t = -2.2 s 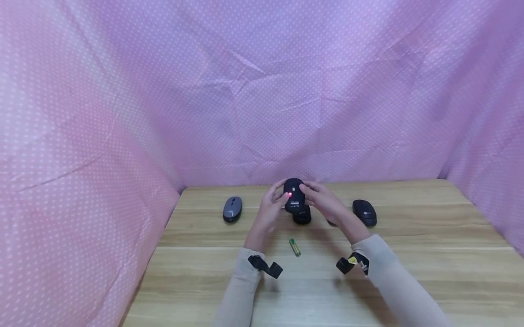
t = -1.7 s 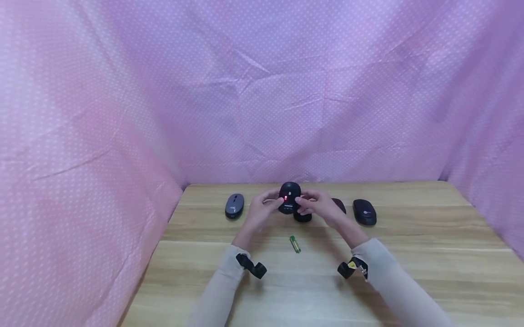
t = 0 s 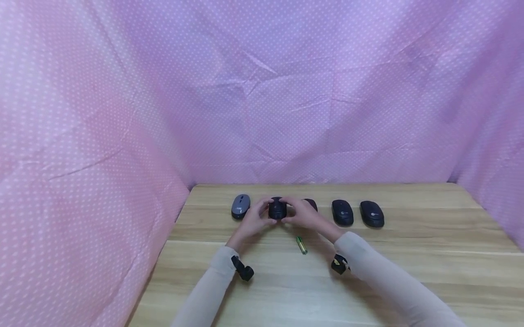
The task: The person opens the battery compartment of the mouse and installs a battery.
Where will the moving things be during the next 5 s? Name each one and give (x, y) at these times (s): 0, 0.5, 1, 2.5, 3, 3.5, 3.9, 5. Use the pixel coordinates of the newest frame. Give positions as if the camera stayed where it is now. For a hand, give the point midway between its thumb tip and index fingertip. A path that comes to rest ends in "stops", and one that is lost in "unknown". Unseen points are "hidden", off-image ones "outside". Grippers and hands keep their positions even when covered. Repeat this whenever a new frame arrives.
grey-topped wireless mouse: (241, 206) (241, 206) (241, 206) (241, 206) (246, 198) (267, 193) (282, 200) (283, 205)
black battery cover: hidden hidden hidden hidden hidden hidden (284, 188) (315, 229)
left hand: (273, 212) (273, 214) (272, 215) (236, 212) (241, 202) (263, 194) (278, 193) (279, 196)
right hand: (279, 212) (279, 214) (277, 213) (244, 211) (248, 201) (266, 189) (282, 189) (314, 229)

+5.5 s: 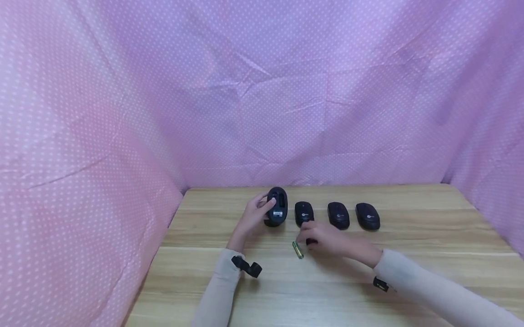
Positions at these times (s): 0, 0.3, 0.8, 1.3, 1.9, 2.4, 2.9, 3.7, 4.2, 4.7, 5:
grey-topped wireless mouse: (277, 205) (276, 207) (281, 210) (283, 209) (287, 215) (283, 213) (283, 213) (288, 213) stops
green and yellow battery: (298, 250) (295, 253) (290, 203) (290, 205) (292, 213) (289, 208) (289, 209) hidden hidden hidden hidden
black battery cover: (312, 241) (312, 241) (312, 241) (312, 241) (312, 241) (313, 240) (313, 238) (289, 199) stops
left hand: (271, 197) (271, 198) (277, 200) (280, 199) (285, 206) (280, 204) (280, 204) (285, 204) (285, 200) stops
right hand: (301, 247) (291, 258) (287, 203) (287, 199) (288, 208) (314, 244) (314, 243) (290, 200) (289, 195) stops

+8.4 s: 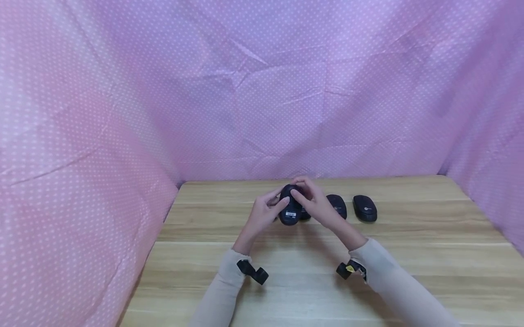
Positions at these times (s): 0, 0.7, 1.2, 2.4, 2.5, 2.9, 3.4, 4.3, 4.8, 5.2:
grey-topped wireless mouse: (290, 205) (294, 204) (294, 206) (294, 204) (294, 204) (294, 205) (296, 204) (292, 202) (280, 190) (285, 197)
black battery cover: (290, 190) (295, 188) (294, 189) (293, 189) (294, 189) (293, 189) (296, 188) (289, 187) (279, 176) (284, 188)
left hand: (287, 194) (290, 194) (287, 193) (287, 191) (286, 191) (286, 191) (289, 191) (283, 187) (272, 184) (277, 197)
right hand: (289, 188) (288, 186) (287, 188) (289, 188) (289, 188) (289, 187) (292, 187) (285, 184) (284, 196) (289, 200)

